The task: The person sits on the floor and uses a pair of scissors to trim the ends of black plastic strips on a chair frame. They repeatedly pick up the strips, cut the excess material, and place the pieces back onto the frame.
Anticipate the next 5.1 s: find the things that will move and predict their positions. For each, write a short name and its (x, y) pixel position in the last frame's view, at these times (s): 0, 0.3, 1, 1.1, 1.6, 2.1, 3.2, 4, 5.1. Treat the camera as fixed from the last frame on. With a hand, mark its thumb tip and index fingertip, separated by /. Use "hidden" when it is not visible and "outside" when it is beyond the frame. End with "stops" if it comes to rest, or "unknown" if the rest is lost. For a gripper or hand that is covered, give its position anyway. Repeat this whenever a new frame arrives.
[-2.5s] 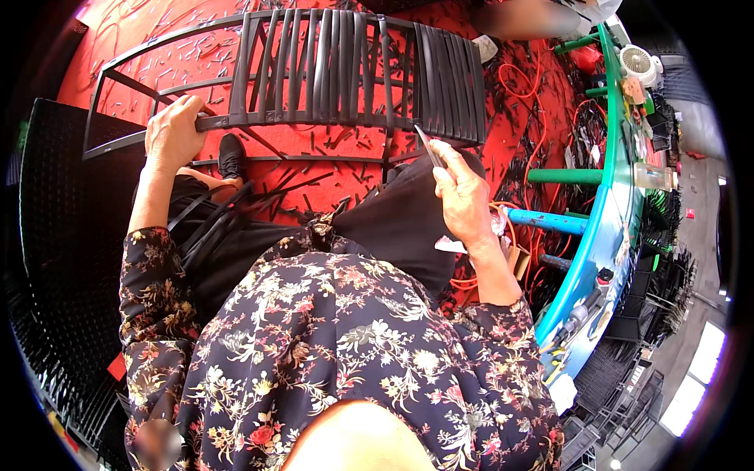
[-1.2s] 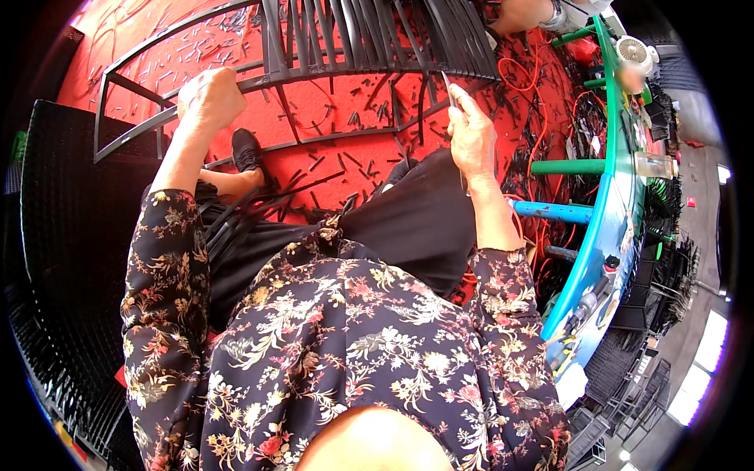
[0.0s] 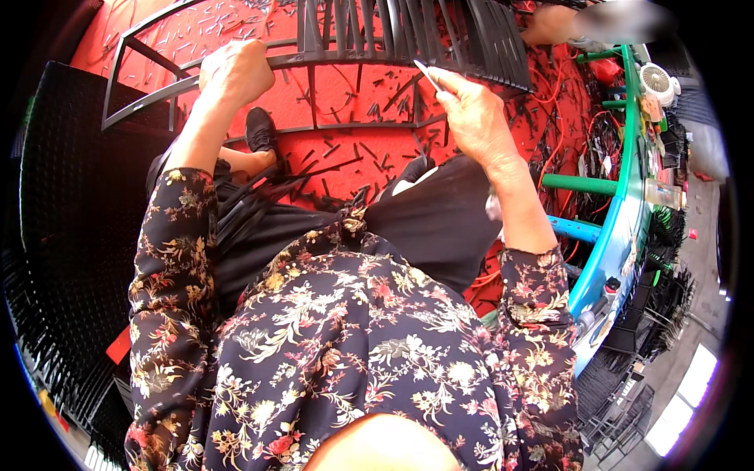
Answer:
metal scissors with ribbon: (438, 87) (428, 81) (396, 76) (389, 74) (394, 76) (397, 76) (387, 67) (391, 46) (378, 37)
black metal chair frame: (330, 45) (330, 39) (314, 38) (313, 38) (321, 39) (323, 38) (324, 30) (315, 21) (304, 17)
left hand: (254, 68)/(252, 61) (266, 59)/(264, 53) (257, 62)/(255, 56) (259, 62)/(257, 56) (268, 60)/(265, 55) (268, 60)/(268, 54) (273, 49)/(273, 45) (271, 45)/(274, 43) (267, 45)/(263, 39)
right hand: (439, 93)/(432, 71) (425, 90)/(429, 68) (398, 93)/(396, 64) (390, 88)/(386, 60) (396, 92)/(392, 63) (401, 90)/(397, 61) (381, 76)/(389, 52) (389, 51)/(384, 27) (371, 42)/(376, 35)

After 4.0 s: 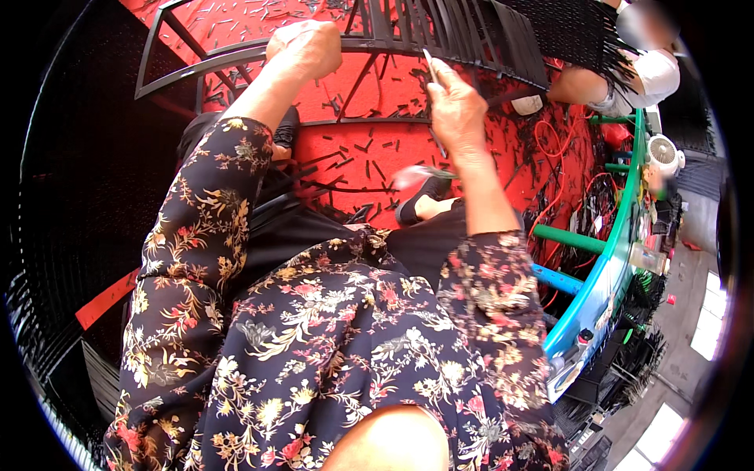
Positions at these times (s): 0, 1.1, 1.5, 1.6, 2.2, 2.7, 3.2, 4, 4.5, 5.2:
metal scissors with ribbon: (435, 80) (423, 68) (436, 75) (440, 86) (440, 83) (452, 84) (448, 90) (424, 105) (453, 86) hidden
black metal chair frame: (370, 35) (362, 29) (364, 35) (365, 40) (368, 37) (365, 39) (353, 43) (363, 31) (370, 32) (357, 28)
left hand: (323, 47)/(324, 45) (320, 45)/(316, 39) (321, 51)/(308, 44) (320, 57)/(308, 49) (321, 55)/(313, 49) (322, 59)/(309, 49) (300, 66)/(287, 61) (323, 56)/(310, 44) (326, 55)/(316, 47) (308, 54)/(296, 44)
right hand: (432, 85)/(433, 61) (416, 71)/(421, 65) (434, 82)/(423, 95) (435, 97)/(432, 106) (441, 93)/(448, 111) (452, 93)/(458, 109) (459, 97)/(425, 97) (425, 127)/(424, 104) (462, 103)/(456, 75) (613, 414)/(599, 436)

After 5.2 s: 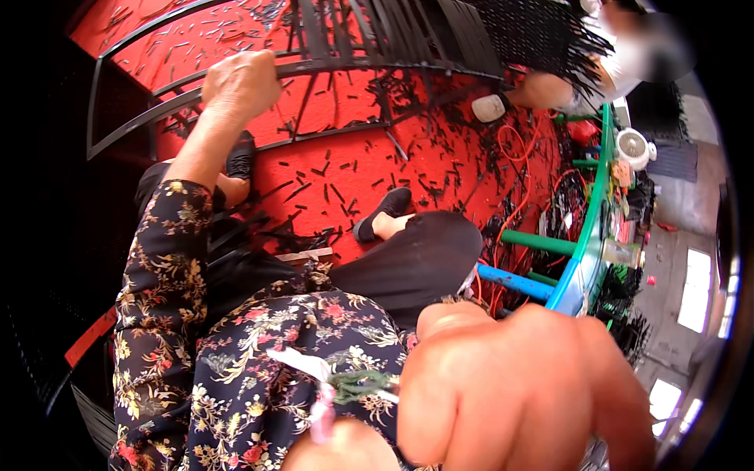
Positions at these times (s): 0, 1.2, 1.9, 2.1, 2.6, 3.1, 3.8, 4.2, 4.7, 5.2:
metal scissors with ribbon: hidden hidden (486, 113) (485, 113) (480, 112) (477, 103) (459, 77) (461, 64) (443, 72) (546, 73)
black metal chair frame: (318, 52) (307, 52) (321, 54) (321, 56) (323, 56) (320, 54) (312, 39) stops
left hand: (270, 79)/(260, 69) (264, 68)/(250, 58) (270, 76)/(255, 64) (271, 77)/(255, 64) (275, 76)/(259, 67) (270, 76)/(257, 67) (260, 72)/(248, 63) (256, 69)/(244, 62) (259, 67)/(247, 61) (267, 65)/(256, 60)
right hand: (533, 443)/(515, 463) (544, 402)/(532, 401) (486, 128)/(488, 104) (487, 127)/(489, 103) (480, 130)/(485, 106) (475, 122)/(478, 98) (452, 88)/(461, 70) (466, 85)/(465, 64) (452, 72)/(454, 60) (554, 79)/(537, 104)

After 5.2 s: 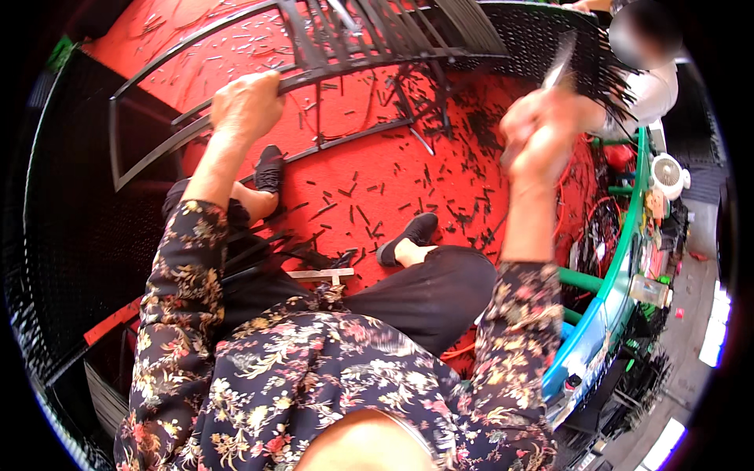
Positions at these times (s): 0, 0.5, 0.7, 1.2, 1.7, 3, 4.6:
metal scissors with ribbon: (549, 82) (406, 165) hidden hidden hidden (395, 99) (437, 93)
black plastic strip: hidden (422, 83) (376, 43) (368, 50) (367, 48) hidden hidden
left hand: (279, 91)/(269, 87) (287, 63)/(283, 53) (336, 26)/(327, 39) (355, 23)/(356, 30) (360, 20)/(359, 29) (313, 61)/(295, 52) (319, 79)/(296, 78)
right hand: (557, 88)/(542, 117) (403, 124)/(398, 114) (380, 108)/(376, 89) (375, 101)/(381, 85) (372, 94)/(376, 79) (395, 120)/(400, 91) (439, 109)/(440, 84)

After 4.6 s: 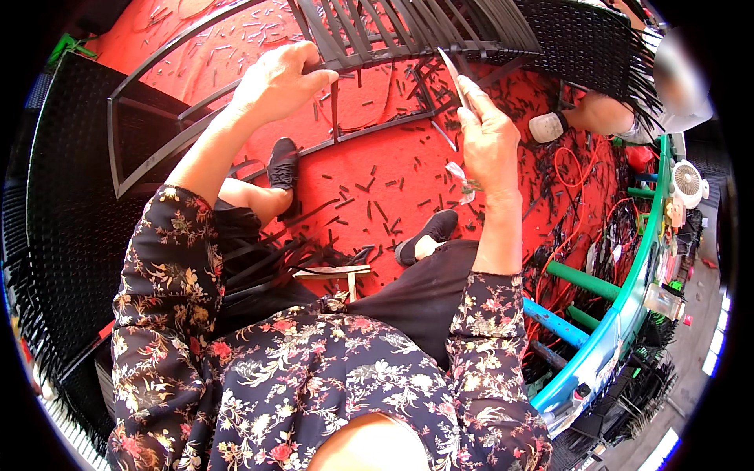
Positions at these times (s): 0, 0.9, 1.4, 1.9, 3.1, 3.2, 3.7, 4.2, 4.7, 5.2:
metal scissors with ribbon: (461, 92) (474, 88) (455, 79) (466, 71) (456, 74) (460, 89) (472, 180) (449, 171) (460, 165) (465, 162)
black metal chair frame: (336, 54) (336, 51) (335, 51) (335, 58) (333, 47) (331, 54) (349, 109) (333, 108) (325, 104) (317, 102)
left hand: (331, 75)/(308, 73) (336, 73)/(313, 68) (339, 68)/(316, 62) (339, 71)/(319, 68) (342, 66)/(319, 57) (343, 81)/(322, 68) (340, 134)/(328, 117) (320, 134)/(308, 115) (412, 119)/(427, 106) (405, 121)/(424, 105)
right hand: (462, 110)/(464, 82) (479, 104)/(472, 75) (461, 101)/(458, 72) (470, 82)/(459, 59) (453, 89)/(454, 64) (458, 109)/(458, 86) (481, 194)/(480, 169) (455, 183)/(454, 157) (467, 180)/(466, 155) (469, 177)/(464, 146)

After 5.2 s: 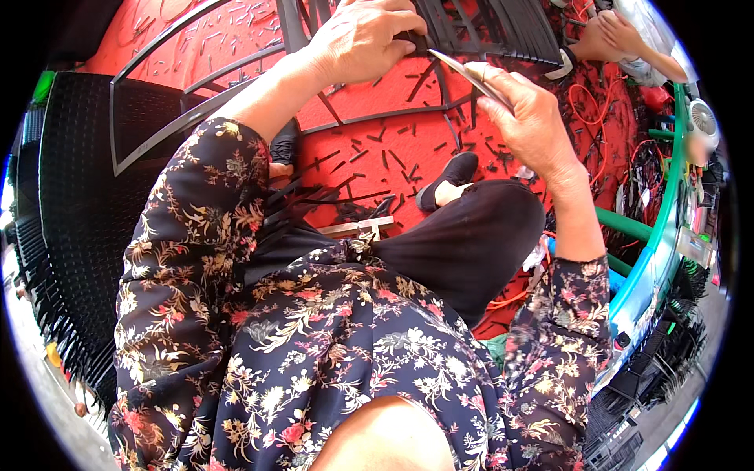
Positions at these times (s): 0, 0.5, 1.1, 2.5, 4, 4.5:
metal scissors with ribbon: (478, 82) (472, 59) (459, 94) (462, 78) (448, 62) (430, 64)
black metal chair frame: (304, 42) (292, 48) (299, 52) (315, 56) (317, 46) (312, 44)
left hand: (405, 49)/(422, 30) (399, 54)/(402, 10) (399, 56)/(409, 19) (412, 61)/(420, 31) (409, 43)/(411, 31) (410, 35)/(415, 26)
right hand: (486, 98)/(475, 65) (501, 68)/(493, 55) (467, 114)/(457, 78) (467, 91)/(459, 63) (447, 71)/(442, 46) (430, 79)/(438, 51)

